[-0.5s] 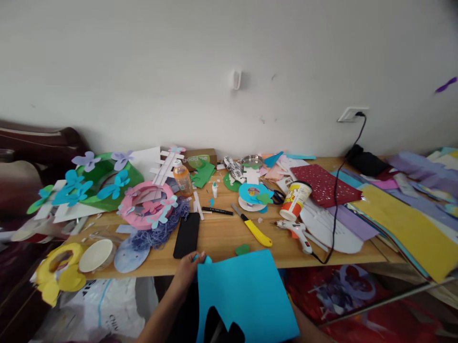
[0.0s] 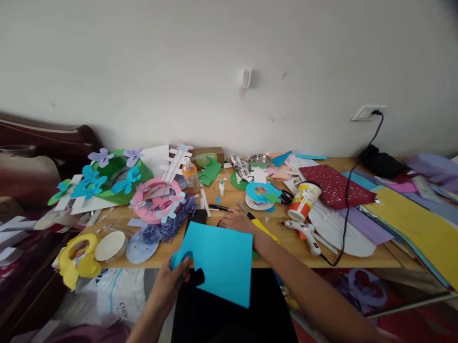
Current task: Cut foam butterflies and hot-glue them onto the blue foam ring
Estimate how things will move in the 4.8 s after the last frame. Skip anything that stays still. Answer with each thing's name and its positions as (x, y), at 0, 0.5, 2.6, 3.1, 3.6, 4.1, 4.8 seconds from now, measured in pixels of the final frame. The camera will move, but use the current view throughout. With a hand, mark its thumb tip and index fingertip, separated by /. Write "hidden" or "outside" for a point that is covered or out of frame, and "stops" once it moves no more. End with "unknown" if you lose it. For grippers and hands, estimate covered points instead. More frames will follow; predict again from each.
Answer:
blue foam sheet: (217, 261) (196, 252) (205, 286) (200, 288) (202, 290) (195, 238) (200, 230)
blue foam butterfly: (177, 260) (169, 245) (209, 241) (204, 234) (172, 235) (193, 245) (233, 264)
left hand: (191, 259)/(185, 265) (176, 237)/(171, 235) (199, 243)/(204, 231) (196, 238)/(199, 228) (168, 239)/(173, 234) unknown
right hand: (226, 227)/(225, 226) (240, 226)/(239, 222) (269, 296)/(269, 286) (222, 294)/(223, 278) (223, 276)/(214, 275) (200, 204)/(192, 200) (237, 282)/(230, 281)

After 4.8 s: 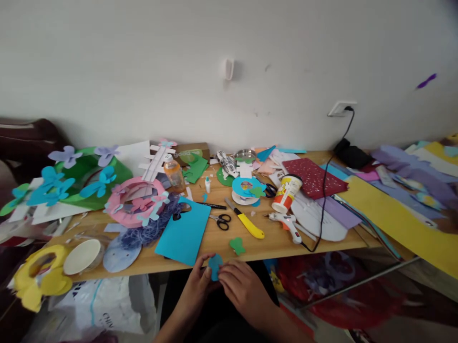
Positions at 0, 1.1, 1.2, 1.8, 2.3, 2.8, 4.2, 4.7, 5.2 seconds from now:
blue foam butterfly: (215, 267) (223, 247) (223, 245) (229, 241) stops
white hot glue gun: (286, 221) (286, 221) (286, 221) (284, 223) (266, 236) (253, 237) stops
left hand: (210, 265)/(214, 256) (216, 264)/(216, 250) (218, 264)/(218, 249) (227, 270)/(229, 249) (239, 267)/(240, 245) (249, 272)/(245, 243) (248, 276)/(241, 246) stops
right hand: (223, 281)/(215, 280) (236, 243)/(234, 238) (242, 241)/(240, 237) (293, 237)/(294, 230) (272, 244)/(271, 247) (253, 243)/(248, 238) (252, 242)/(251, 242) stops

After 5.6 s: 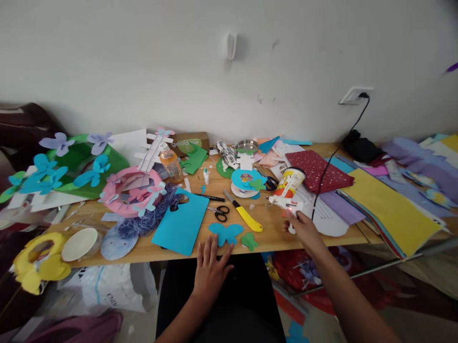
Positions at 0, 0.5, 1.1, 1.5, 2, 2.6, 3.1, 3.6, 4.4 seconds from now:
small green foam butterfly: (249, 241) (249, 241) (249, 238) (250, 244) (254, 249) (238, 252) (217, 242) (216, 236) (217, 235)
white hot glue gun: (286, 203) (274, 215) stops
left hand: (234, 265)/(233, 243) (233, 264)/(233, 244) (233, 263)/(234, 242) (228, 265)/(227, 244) (218, 264)/(220, 247) (215, 267)/(219, 250) (216, 246)/(216, 244) (215, 244)/(216, 231) (215, 245)/(220, 236)
right hand: (287, 210)/(282, 219) (278, 221)/(281, 228) (253, 256)/(245, 247) (259, 254)/(254, 247) (255, 246)/(260, 248) (243, 248)/(244, 246) (224, 241)/(228, 245) (225, 236)/(228, 236) (227, 236)/(231, 230)

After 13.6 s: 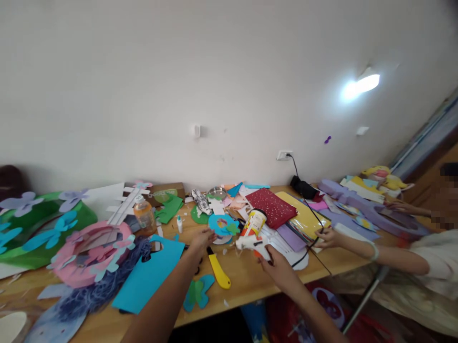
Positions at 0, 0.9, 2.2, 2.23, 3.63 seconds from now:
white hot glue gun: (253, 245) (242, 236) (240, 237) (240, 236) (267, 244)
blue foam ring: (222, 225) (230, 233) stops
left hand: (214, 226)/(215, 228) (223, 241)/(225, 244) (224, 243)/(225, 247) (224, 243)/(225, 247) (190, 256)/(191, 253)
right hand: (260, 258)/(259, 255) (240, 239)/(240, 243) (239, 241)/(242, 247) (239, 241)/(242, 247) (267, 251)/(271, 266)

